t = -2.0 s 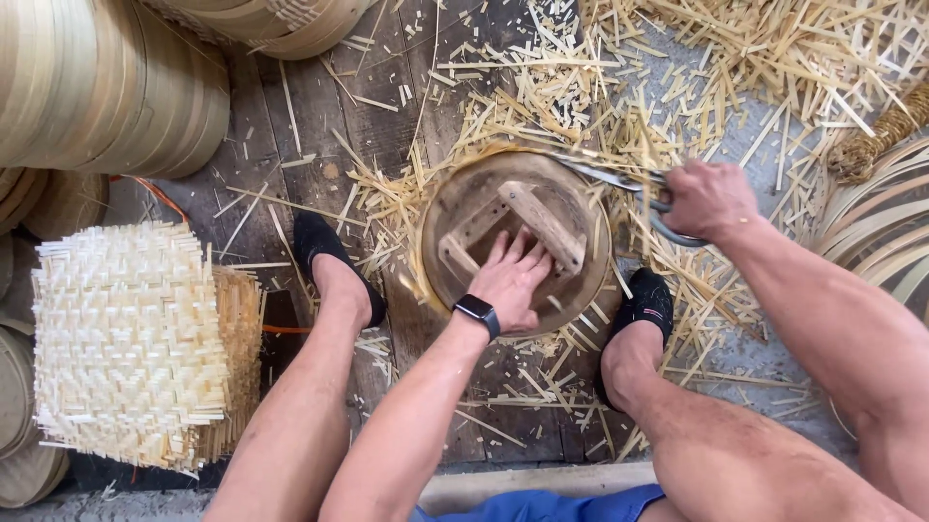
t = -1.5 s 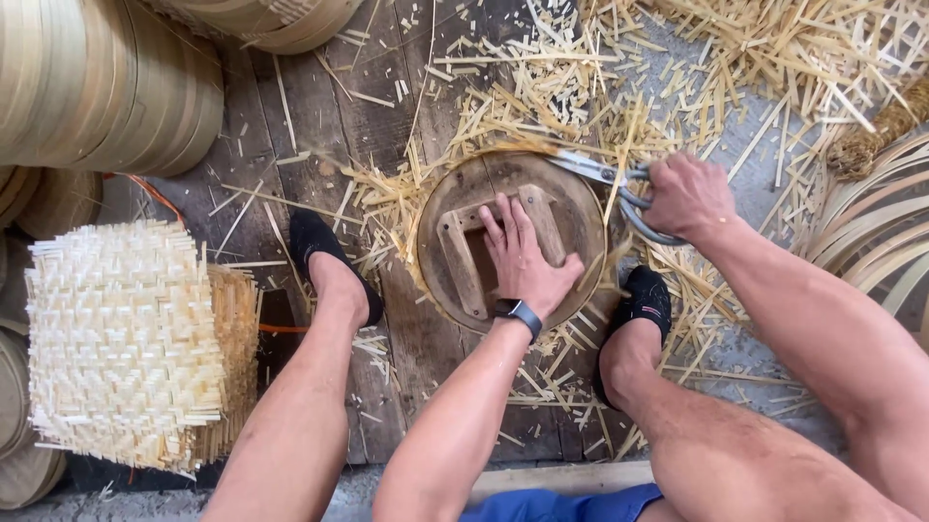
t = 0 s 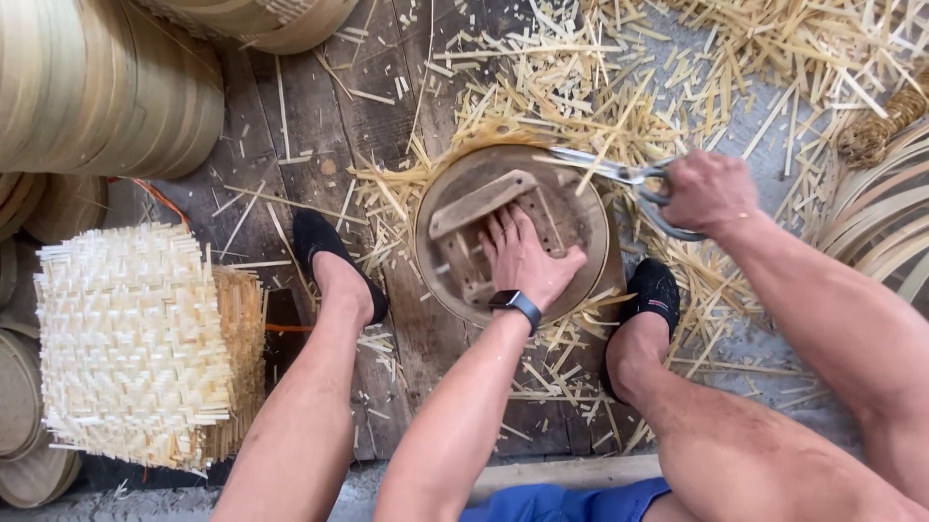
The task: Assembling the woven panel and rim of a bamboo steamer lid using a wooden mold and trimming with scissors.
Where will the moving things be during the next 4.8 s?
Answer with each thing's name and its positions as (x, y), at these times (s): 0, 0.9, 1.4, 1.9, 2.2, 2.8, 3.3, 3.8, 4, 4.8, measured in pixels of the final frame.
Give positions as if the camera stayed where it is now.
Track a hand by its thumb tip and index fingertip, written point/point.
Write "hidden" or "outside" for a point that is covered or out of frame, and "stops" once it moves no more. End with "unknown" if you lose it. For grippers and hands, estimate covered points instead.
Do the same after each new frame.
large metal scissors: (633, 178) (631, 175) (635, 176) (623, 164) (719, 133) (736, 147) stops
round wooden mold: (512, 235) (519, 238) (522, 238) (525, 236) (528, 233) (537, 232) (527, 241) (528, 236) (527, 235) (520, 219)
round woven bamboo lid: (512, 235) (519, 238) (522, 238) (525, 236) (528, 233) (538, 230) (527, 240) (528, 236) (526, 236) (518, 221)
left hand: (578, 250)/(509, 203) (558, 294)/(539, 215) (531, 315)/(550, 235) (521, 312)/(555, 248) (546, 238)/(550, 221) (576, 148)/(559, 147) (463, 183)/(457, 184) (441, 226)/(428, 223) (444, 276)/(440, 272) (479, 292)/(464, 285)
right hand: (655, 192)/(683, 185) (651, 182)/(678, 167) (657, 183)/(684, 171) (649, 184)/(670, 176) (698, 180)/(737, 175) (615, 215)/(622, 223) (718, 154)/(701, 156) (613, 268)/(621, 254) (610, 269)/(618, 250) (608, 241)/(627, 226)

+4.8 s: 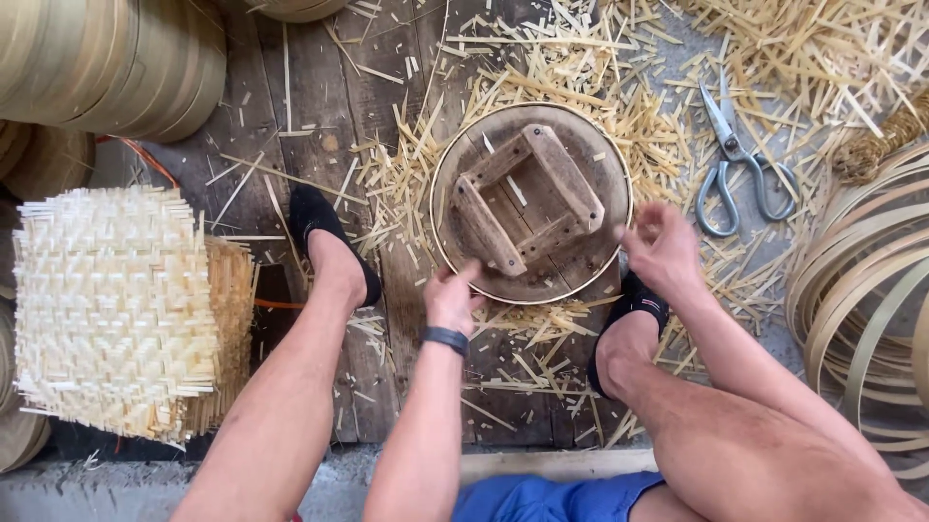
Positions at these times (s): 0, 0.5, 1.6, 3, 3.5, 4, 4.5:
round wooden mold: (531, 203) (592, 172) hidden (526, 198) (526, 198) (525, 193) (533, 175)
round woven bamboo lid: (531, 203) (572, 132) (506, 167) outside outside hidden hidden
square woven bamboo panel: (113, 307) (113, 307) (113, 307) (113, 307) (113, 307) (128, 306) (111, 255)
left hand: (484, 273)/(468, 265) (528, 222)/(496, 168) (532, 167)/(494, 126) outside outside (244, 328)/(164, 305) (173, 256)/(173, 256)
right hand: (617, 231)/(636, 218) (643, 139)/(580, 147) (634, 254)/(620, 268) (621, 278)/(625, 280) (623, 275)/(624, 277) (594, 239)/(592, 262) (617, 238)/(605, 253)

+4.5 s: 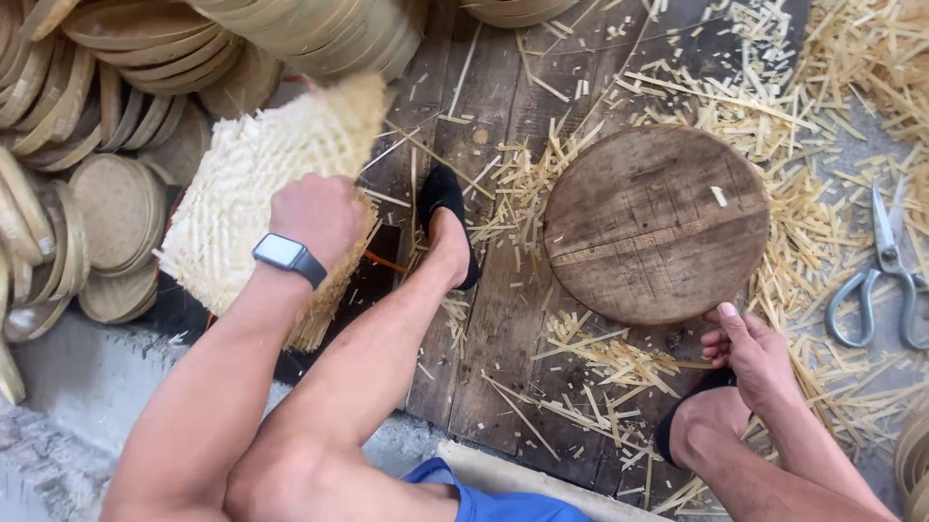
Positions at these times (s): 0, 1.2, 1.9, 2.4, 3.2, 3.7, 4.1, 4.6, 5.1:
round wooden mold: (656, 223) hidden hidden hidden (627, 220) hidden hidden hidden hidden
square woven bamboo panel: (283, 181) (690, 265) (701, 245) (657, 223) (734, 263) (650, 228) (643, 229) (658, 229) (658, 229)
square woven bamboo panel: hidden (505, 150) (335, 159) (284, 273) stops
left hand: (342, 197)/(338, 197) (505, 213)/(451, 200) (461, 192)/(457, 183) (456, 184)/(453, 181) (687, 347)/(690, 339) (546, 237)/(535, 227) (538, 240)/(521, 218) (529, 210)/(467, 180) (669, 204)/(646, 166)
right hand: (730, 309)/(708, 320) (784, 296)/(780, 277) (799, 263)/(803, 247) (748, 231)/(771, 227) (640, 300)/(655, 252) (640, 290)/(656, 236) outside outside unknown

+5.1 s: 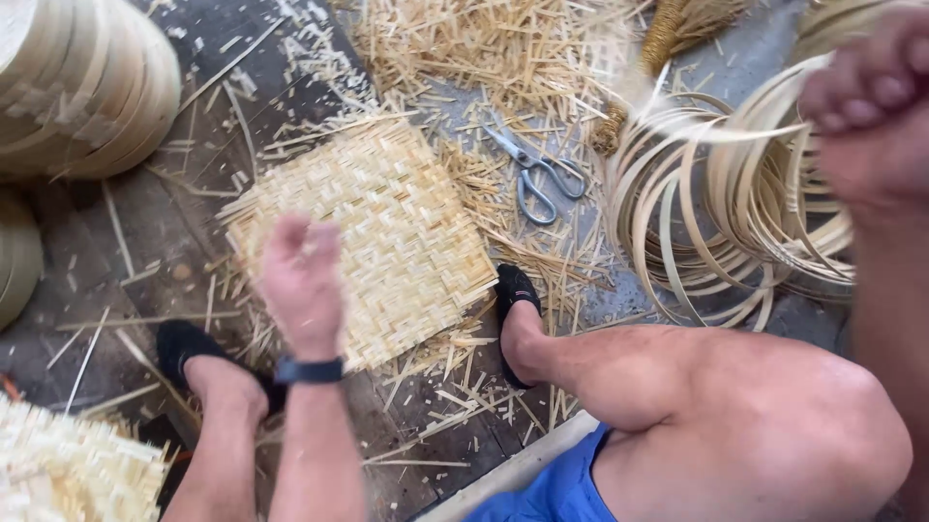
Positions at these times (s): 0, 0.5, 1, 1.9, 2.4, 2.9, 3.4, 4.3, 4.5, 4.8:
thin bamboo rim hoop: (672, 164) (368, 171) (385, 216) (352, 234) (356, 249) (345, 231) (372, 245) (381, 237) stops
left hand: (333, 235)/(297, 219) (201, 243)/(243, 214) (194, 271)/(222, 304) (179, 273)/(212, 288) (187, 270)/(216, 286) (175, 277)/(215, 273) (277, 297)/(259, 255) (298, 292)/(286, 287) stops

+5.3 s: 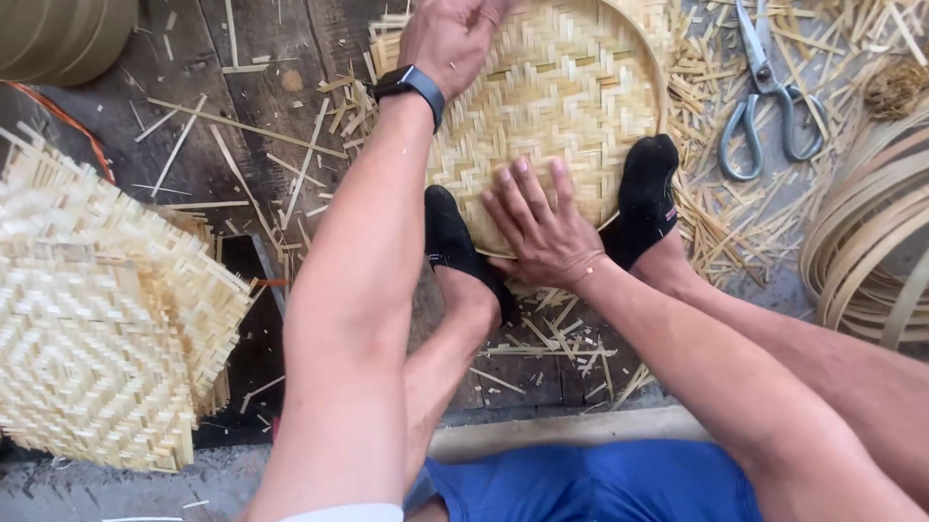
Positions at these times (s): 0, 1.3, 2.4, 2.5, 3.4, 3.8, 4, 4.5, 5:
large metal scissors: (766, 87) (766, 87) (766, 87) (766, 87) (766, 87) (740, 119) (741, 150) (684, 125) (698, 108)
round wooden mold: hidden hidden hidden hidden (532, 154) (542, 155) (541, 157) (552, 157) (554, 150)
square woven bamboo panel: (540, 123) (537, 131) (500, 111) (507, 135) (532, 154) (542, 155) (541, 157) (552, 157) (554, 150)
thin bamboo rim hoop: (540, 123) (536, 133) (499, 119) (506, 141) (532, 154) (542, 155) (541, 157) (552, 157) (554, 150)
left hand: outside/(500, 17) (437, 14)/(428, 72) (353, 117)/(368, 131) (356, 126)/(382, 128) (437, 85)/(396, 47) (494, 86)/(467, 57) (487, 81)/(453, 46) (619, 173)/(506, 117) (607, 203)/(526, 109)
right hand: (488, 264)/(486, 189) outside/(619, 59) (663, 116)/(666, 116) (634, 95)/(624, 110) (700, 112)/(714, 98) (721, 173)/(733, 162) (702, 187)/(723, 180) (681, 154)/(719, 147) (716, 126)/(731, 129)

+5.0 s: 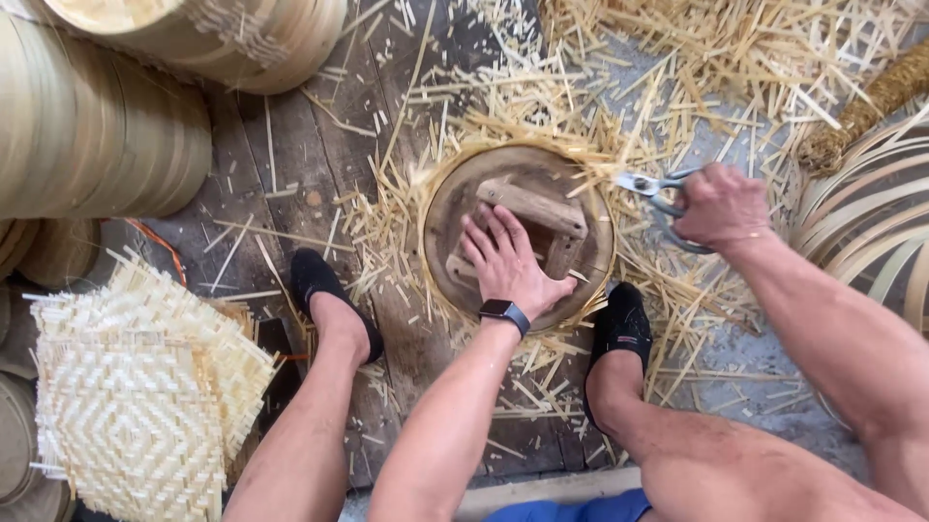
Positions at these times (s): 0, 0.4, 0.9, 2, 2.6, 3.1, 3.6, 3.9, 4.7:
large metal scissors: (647, 188) (647, 184) (654, 184) (602, 175) (596, 172) (594, 177) (593, 177) (595, 171) (599, 187)
round wooden mold: (518, 236) (521, 243) (516, 245) (513, 248) (509, 245) (506, 246) (502, 248) (501, 252) (492, 255)
square woven bamboo panel: (518, 236) (521, 243) (516, 245) (513, 248) (509, 245) (506, 246) (502, 248) (501, 252) (492, 255)
thin bamboo rim hoop: (518, 236) (521, 243) (516, 245) (513, 248) (509, 245) (506, 246) (502, 248) (501, 252) (492, 255)
left hand: (576, 276)/(492, 207) (563, 296)/(505, 205) (565, 296)/(517, 204) (550, 305)/(549, 219) (571, 246)/(495, 212) (565, 279)/(510, 218) (542, 308)/(518, 226) (521, 324)/(523, 241) (550, 265)/(488, 205)
right hand: (679, 198)/(696, 198) (680, 190)/(695, 192) (666, 207)/(699, 187) (645, 174)/(653, 165) (642, 184)/(647, 174) (627, 189)/(643, 172) (615, 185)/(639, 174) (604, 196)/(642, 167) (627, 203)/(644, 196)

